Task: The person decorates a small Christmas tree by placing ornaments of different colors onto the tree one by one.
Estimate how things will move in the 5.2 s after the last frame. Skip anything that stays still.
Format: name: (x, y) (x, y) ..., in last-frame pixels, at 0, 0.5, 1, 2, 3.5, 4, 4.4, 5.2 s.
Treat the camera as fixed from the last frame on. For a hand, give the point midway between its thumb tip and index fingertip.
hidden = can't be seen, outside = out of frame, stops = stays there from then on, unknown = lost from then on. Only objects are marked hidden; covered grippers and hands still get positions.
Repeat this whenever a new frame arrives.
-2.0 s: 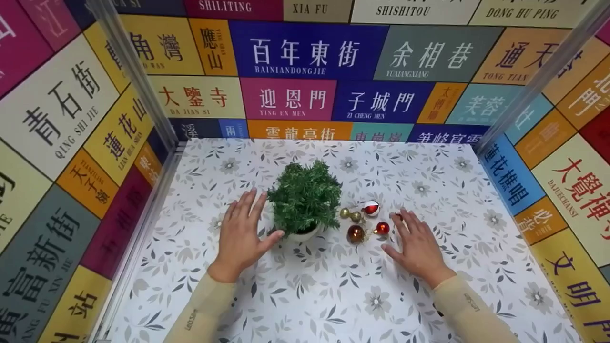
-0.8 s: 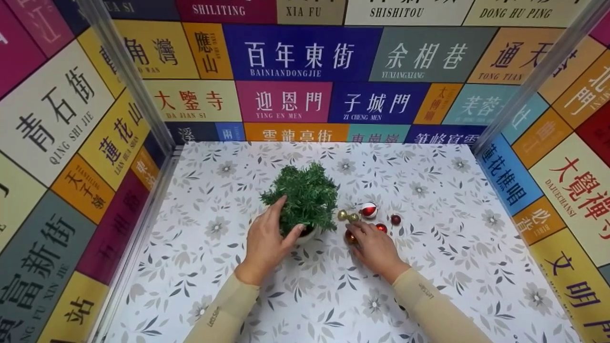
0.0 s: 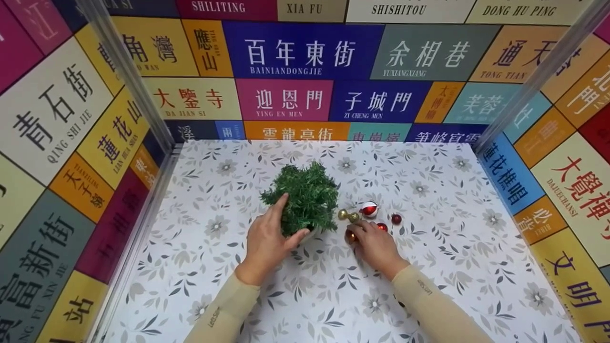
large bronze ball ornament: (351, 235) (352, 234) (353, 234) (354, 232) (349, 228) (344, 226) stops
right hand: (357, 230) (357, 229) (357, 229) (359, 227) (356, 224) (350, 223) stops

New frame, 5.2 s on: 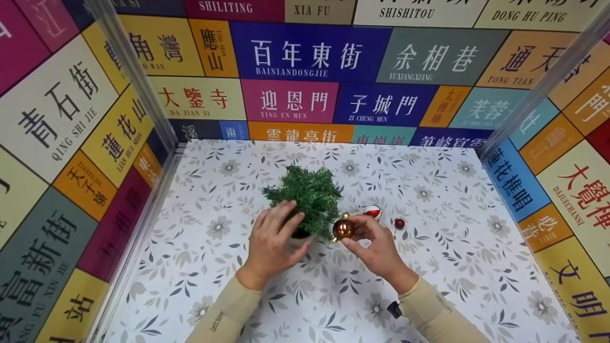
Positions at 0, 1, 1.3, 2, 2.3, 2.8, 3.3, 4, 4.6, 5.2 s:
large bronze ball ornament: (343, 229) (339, 233) (337, 237) (312, 259) (319, 250) (314, 250) (313, 253) (311, 255) (302, 251) (297, 240)
left hand: (312, 222) (329, 237) (321, 235) (320, 234) (316, 233) (315, 233) (315, 234) (313, 235) (299, 236) (293, 226)
right hand: (351, 226) (349, 229) (347, 232) (340, 237) (333, 238) (321, 240) (320, 241) (320, 239) (312, 236) (308, 225)

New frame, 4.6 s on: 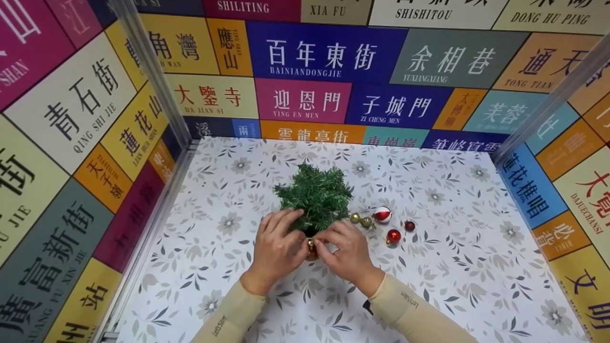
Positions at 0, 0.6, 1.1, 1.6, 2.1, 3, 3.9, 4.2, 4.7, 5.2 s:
large bronze ball ornament: (312, 249) (307, 238) stops
left hand: (309, 234) (304, 224) (304, 220) (304, 218) stops
right hand: (322, 234) (318, 223) (318, 219) stops

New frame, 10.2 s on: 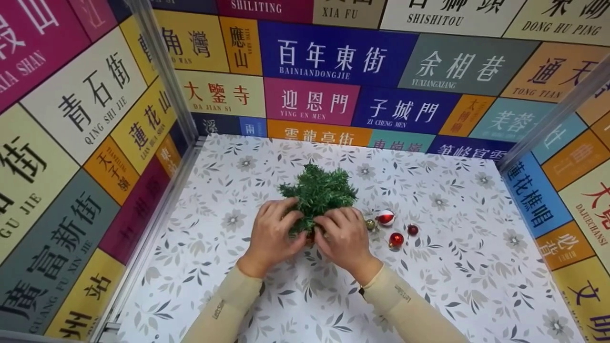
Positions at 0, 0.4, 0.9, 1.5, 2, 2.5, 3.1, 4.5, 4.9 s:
right hand: (323, 218) (340, 222) (390, 237) (420, 244) (415, 235) (409, 236) (401, 237) stops

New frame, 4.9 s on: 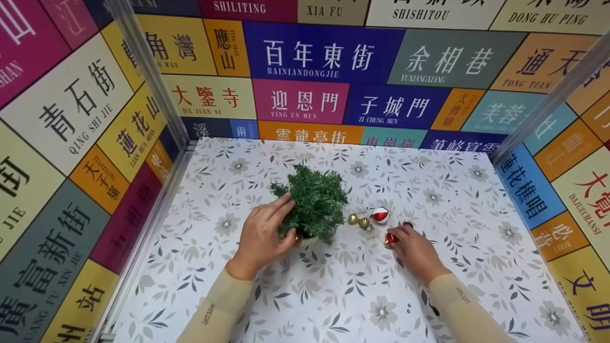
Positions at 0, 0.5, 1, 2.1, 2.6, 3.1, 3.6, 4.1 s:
shiny red ball ornament: (391, 238) (391, 238) (386, 232) (351, 234) (347, 235) (341, 235) (337, 235) (333, 238)
left hand: (299, 209) (299, 209) (299, 209) (301, 210) (301, 210) (303, 211) (315, 225) (323, 236)
right hand: (394, 233) (395, 232) (389, 230) (357, 232) (352, 232) (347, 231) (343, 232) (340, 234)

